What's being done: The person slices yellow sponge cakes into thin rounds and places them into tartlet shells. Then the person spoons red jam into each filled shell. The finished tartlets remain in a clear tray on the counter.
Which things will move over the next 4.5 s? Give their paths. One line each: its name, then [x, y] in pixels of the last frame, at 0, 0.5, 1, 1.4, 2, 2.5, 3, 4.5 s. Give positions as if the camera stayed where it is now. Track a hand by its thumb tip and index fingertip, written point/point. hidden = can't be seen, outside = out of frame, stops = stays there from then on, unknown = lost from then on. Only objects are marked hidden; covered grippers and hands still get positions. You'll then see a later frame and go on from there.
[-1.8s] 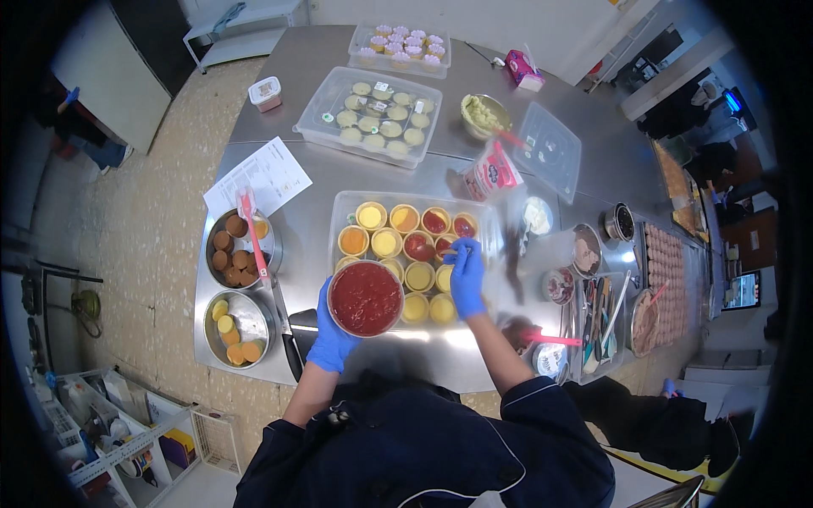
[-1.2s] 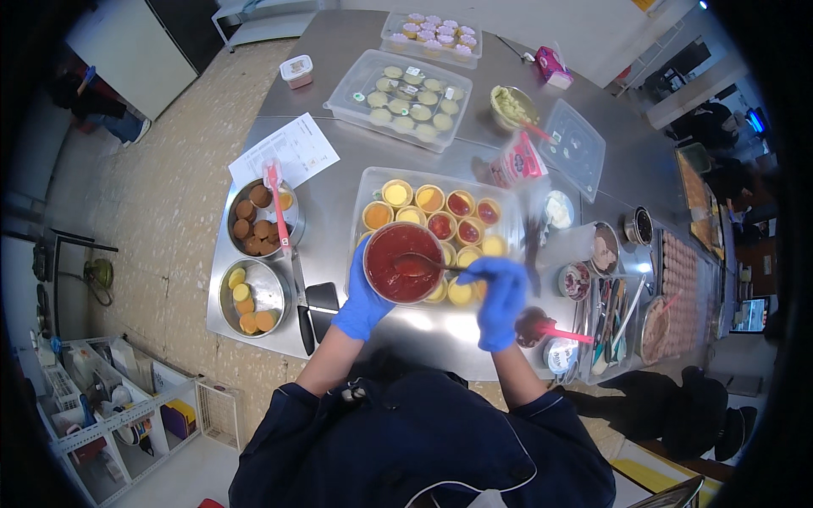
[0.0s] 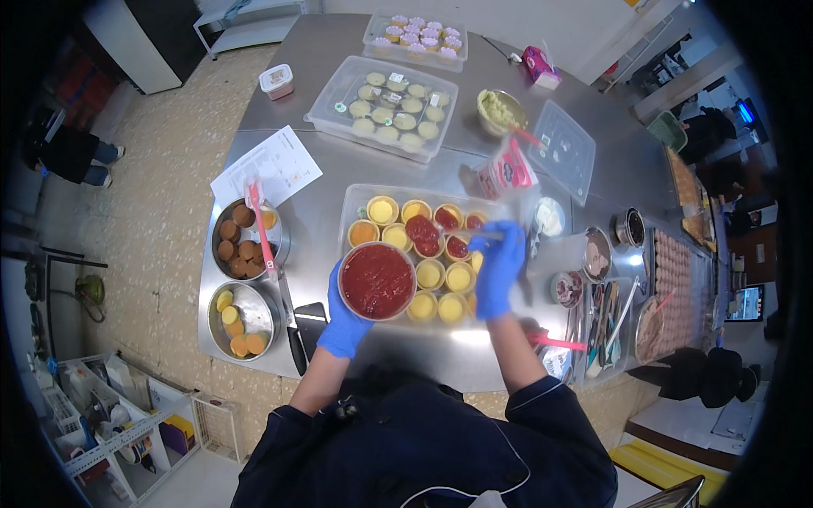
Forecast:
round tub of red jam: [376, 281] [363, 293] [368, 291] [379, 281] [380, 283] [349, 300] [351, 301] [367, 286]
metal spoon: [452, 232] [435, 207] [452, 208] [425, 261] [415, 300] [426, 234] [411, 237] [381, 312]
left hand: [341, 263]/[366, 250] [328, 276]/[352, 264] [334, 273]/[358, 261] [344, 262]/[368, 248] [343, 266]/[372, 252] [314, 284]/[338, 271] [315, 286]/[336, 273] [329, 270]/[354, 256]
right hand: [511, 228]/[498, 226] [455, 201]/[450, 200] [494, 206]/[488, 204] [492, 242]/[477, 241] [476, 279]/[464, 277] [469, 225]/[460, 223] [429, 243]/[422, 234] [439, 318]/[423, 314]

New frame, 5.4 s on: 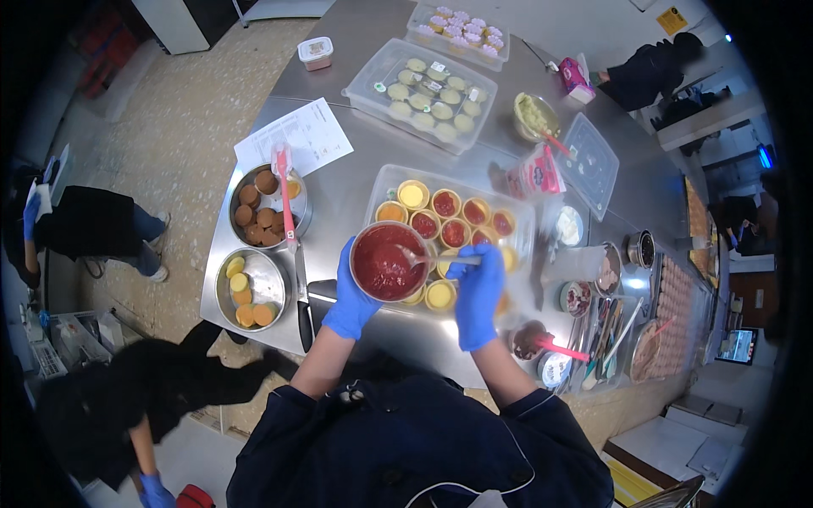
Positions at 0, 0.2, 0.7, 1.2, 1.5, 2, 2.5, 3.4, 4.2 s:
round tub of red jam: [389, 262] [375, 266] [369, 276] [370, 277] [372, 276] [372, 277] [371, 278] [382, 263] [363, 257]
metal spoon: [431, 259] [442, 204] [428, 197] [429, 195] [430, 196] [433, 195] [432, 188] [393, 283] [419, 233]
left hand: [352, 242]/[379, 230] [341, 248]/[367, 237] [335, 258]/[359, 247] [336, 256]/[362, 247] [338, 257]/[364, 247] [338, 258]/[364, 248] [336, 258]/[361, 248] [344, 245]/[370, 233] [324, 243]/[348, 229]
right hand: [490, 252]/[478, 249] [500, 201]/[488, 200] [445, 203]/[438, 195] [450, 206]/[447, 196] [440, 214]/[437, 201] [468, 198]/[461, 197] [454, 183]/[448, 181] [452, 291]/[436, 287] [490, 227]/[474, 227]

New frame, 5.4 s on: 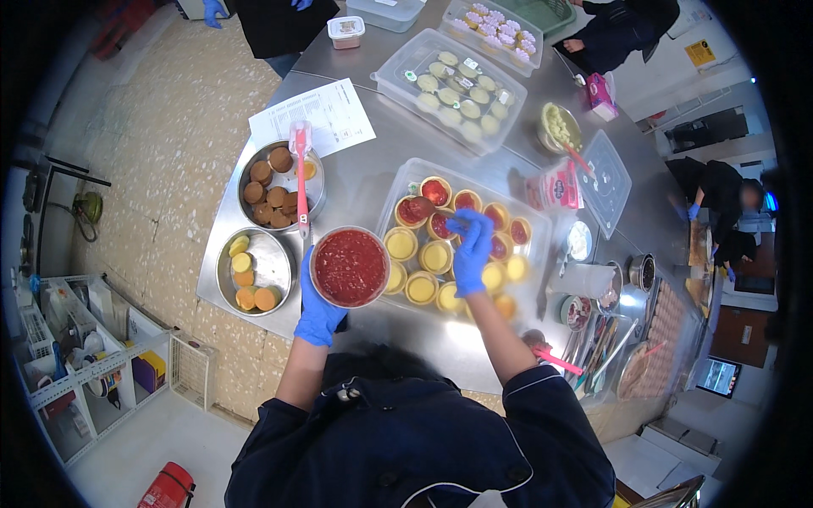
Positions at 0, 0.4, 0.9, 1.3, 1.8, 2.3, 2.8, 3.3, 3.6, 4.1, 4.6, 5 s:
round tub of red jam: [349, 267] [351, 267] [349, 268] [350, 269] [354, 268] [359, 266] [379, 265] [376, 264] [372, 261] [334, 273] stops
metal spoon: [436, 212] [430, 219] [429, 207] [419, 196] [407, 199] [455, 187] [411, 292] [398, 290] [413, 272] [418, 245] [415, 254] [416, 256]
right hand: [471, 222]/[464, 217] [450, 228]/[449, 223] [461, 189]/[452, 186] [435, 174]/[428, 174] [404, 194]/[401, 190] [507, 164]/[492, 165] [470, 279]/[455, 276] [465, 293]/[451, 288] [481, 272]/[467, 267] [449, 247]/[442, 242] [441, 271]/[432, 260] [445, 270]/[439, 259]

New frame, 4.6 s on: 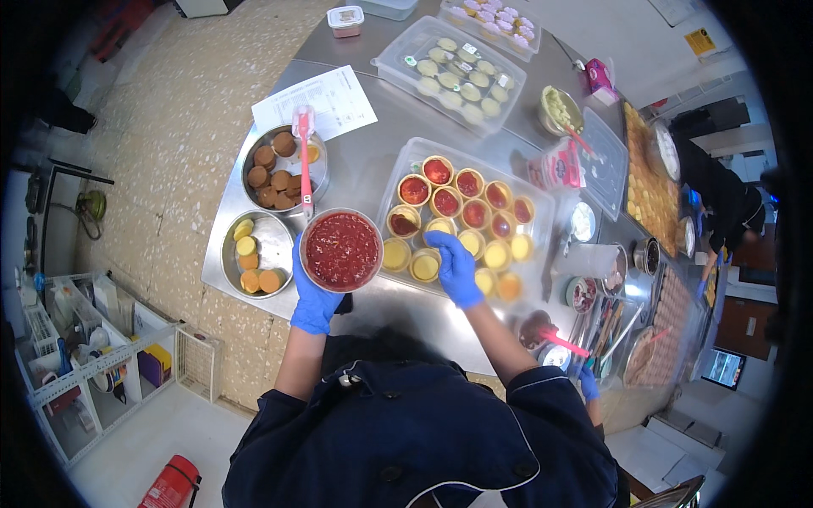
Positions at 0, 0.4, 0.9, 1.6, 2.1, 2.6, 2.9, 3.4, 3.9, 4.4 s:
round tub of red jam: [342, 250] [340, 252] [342, 252] [339, 253] [340, 253] [366, 252] [379, 248] [392, 244] [365, 243] [353, 247]
metal spoon: [418, 231] [419, 233] [421, 233] [414, 209] [405, 213] [414, 248] [410, 276] [446, 254] [460, 237] [459, 238]
left hand: [302, 239]/[324, 223] [300, 241]/[321, 223] [302, 241]/[324, 225] [299, 242]/[321, 226] [302, 243]/[323, 226] [328, 235]/[353, 221] [343, 232]/[369, 218] [352, 222]/[381, 212] [325, 227]/[352, 213] [312, 233]/[338, 217]
right hand: [445, 248]/[436, 237] [448, 247]/[442, 237] [438, 244]/[438, 238] [427, 182]/[417, 184] [410, 194]/[407, 193] [483, 235]/[464, 233] [473, 270]/[455, 267] [519, 251]/[501, 247] [487, 242]/[479, 237] [497, 252]/[488, 244]

